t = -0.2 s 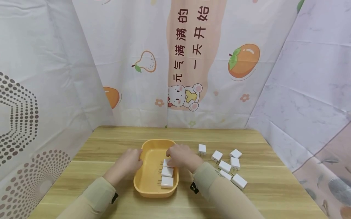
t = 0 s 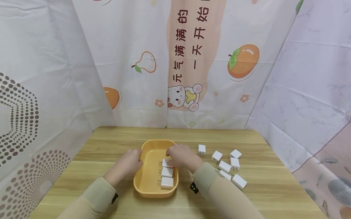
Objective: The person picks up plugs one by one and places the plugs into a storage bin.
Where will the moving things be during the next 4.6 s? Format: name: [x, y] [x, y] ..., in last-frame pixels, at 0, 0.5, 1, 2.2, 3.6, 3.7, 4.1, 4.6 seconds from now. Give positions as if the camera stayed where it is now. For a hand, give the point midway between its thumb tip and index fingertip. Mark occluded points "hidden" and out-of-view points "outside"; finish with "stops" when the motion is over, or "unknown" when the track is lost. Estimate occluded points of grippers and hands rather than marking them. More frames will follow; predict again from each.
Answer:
right hand: [170, 161] [170, 161] [172, 157] [203, 153] [215, 157] [215, 158] [215, 159] [213, 171]

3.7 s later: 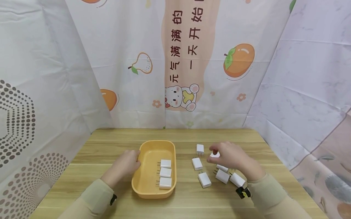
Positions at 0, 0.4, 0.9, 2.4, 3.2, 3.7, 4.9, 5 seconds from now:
white charger plug: [205, 179] [205, 179] [205, 179] [202, 179] [201, 179] [200, 179] [207, 158] [207, 158]
right hand: [212, 157] [212, 159] [211, 170] [209, 185] [210, 184] [210, 182] [212, 163] [212, 163]

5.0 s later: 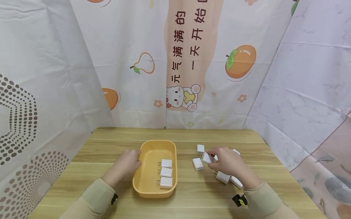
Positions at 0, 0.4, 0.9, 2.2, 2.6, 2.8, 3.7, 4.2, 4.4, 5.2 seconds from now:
white charger plug: [208, 158] [208, 158] [204, 153] [179, 142] [170, 142] [167, 145] [166, 151] [166, 154] stops
right hand: [213, 163] [214, 163] [210, 159] [182, 144] [172, 144] [171, 146] [170, 151] [171, 154] [171, 155] [168, 155]

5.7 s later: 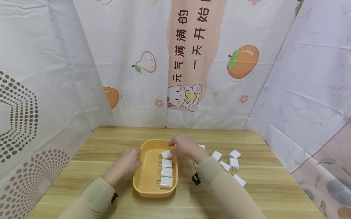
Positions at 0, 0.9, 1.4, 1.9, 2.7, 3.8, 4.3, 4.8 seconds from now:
right hand: [173, 150] [195, 142] [209, 142] [211, 144] [210, 157] [204, 169] stops

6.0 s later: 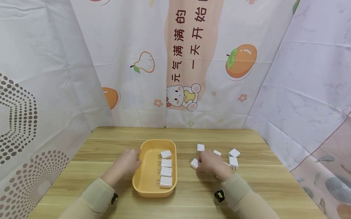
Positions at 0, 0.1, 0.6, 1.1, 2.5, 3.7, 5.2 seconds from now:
white charger plug: [195, 164] [195, 163] [196, 158] [201, 149] [188, 153] [166, 166] [165, 178]
right hand: [204, 169] [205, 169] [204, 163] [206, 154] [194, 159] [173, 170] [171, 179]

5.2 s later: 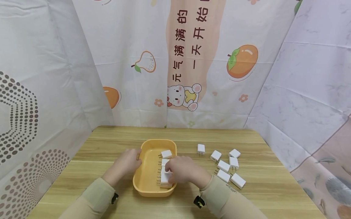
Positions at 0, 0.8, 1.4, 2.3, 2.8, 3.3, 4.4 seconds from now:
right hand: [171, 179] [174, 174] [186, 166] [211, 164] [220, 166] [223, 167] [230, 180]

